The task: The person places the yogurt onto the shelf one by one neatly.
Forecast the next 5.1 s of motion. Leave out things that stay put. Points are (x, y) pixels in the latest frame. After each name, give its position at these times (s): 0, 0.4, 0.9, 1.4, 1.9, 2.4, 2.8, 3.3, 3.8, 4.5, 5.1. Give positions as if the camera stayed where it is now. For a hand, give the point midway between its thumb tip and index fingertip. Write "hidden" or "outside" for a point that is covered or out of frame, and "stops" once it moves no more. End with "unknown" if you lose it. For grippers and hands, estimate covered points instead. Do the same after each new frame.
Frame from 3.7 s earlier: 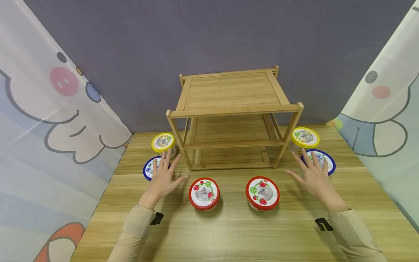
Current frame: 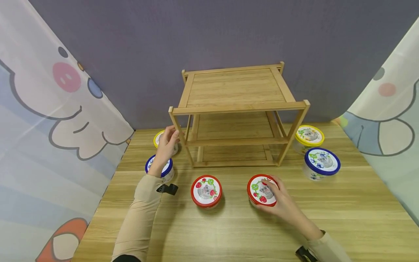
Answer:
red-lidded strawberry yogurt tub: (263, 192) (261, 191) (259, 189) (260, 189) (260, 189) (260, 189) (260, 189) (260, 189) (258, 187) (251, 170) (247, 153)
right hand: (262, 198) (259, 195) (257, 193) (259, 192) (265, 196) (263, 195) (261, 196) (261, 196) (257, 193) (252, 173) (248, 154)

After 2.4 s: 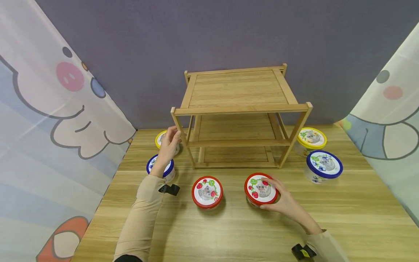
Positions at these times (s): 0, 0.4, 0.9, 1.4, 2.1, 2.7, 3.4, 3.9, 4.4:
red-lidded strawberry yogurt tub: (261, 191) (261, 191) (261, 191) (259, 189) (253, 172) (249, 154) (238, 130) (229, 109) (217, 90)
right hand: (264, 197) (262, 198) (262, 198) (259, 194) (253, 175) (250, 155) (239, 127) (228, 102) (214, 79)

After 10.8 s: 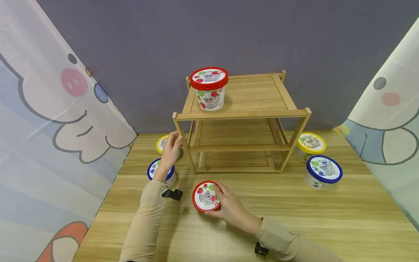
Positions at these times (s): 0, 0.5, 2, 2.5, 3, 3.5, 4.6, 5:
red-lidded strawberry yogurt tub: (208, 198) (209, 196) (210, 194) (210, 193) (212, 193) (214, 192) stops
right hand: (208, 203) (210, 200) (208, 200) (208, 199) (210, 199) (212, 198) (216, 193) (214, 198)

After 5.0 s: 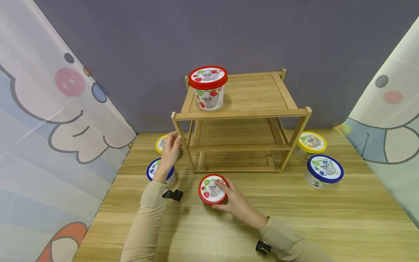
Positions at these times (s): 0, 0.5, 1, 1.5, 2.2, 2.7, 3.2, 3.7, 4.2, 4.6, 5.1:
red-lidded strawberry yogurt tub: (214, 191) (213, 190) (213, 189) (213, 190) (215, 188) (219, 184) (227, 175) (240, 159) (249, 144) (256, 130) (263, 108)
right hand: (214, 198) (213, 196) (212, 197) (212, 195) (214, 193) (219, 188) (228, 179) (243, 161) (252, 144) (260, 128) (267, 103)

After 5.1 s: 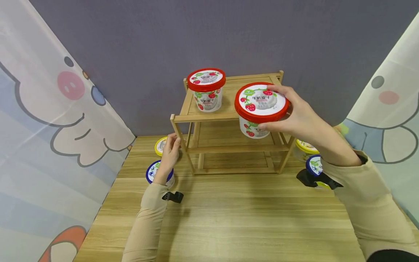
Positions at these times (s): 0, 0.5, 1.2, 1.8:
red-lidded strawberry yogurt tub: (261, 109) (262, 93) (264, 82) (268, 83)
right hand: (265, 105) (267, 83) (268, 67) (273, 67)

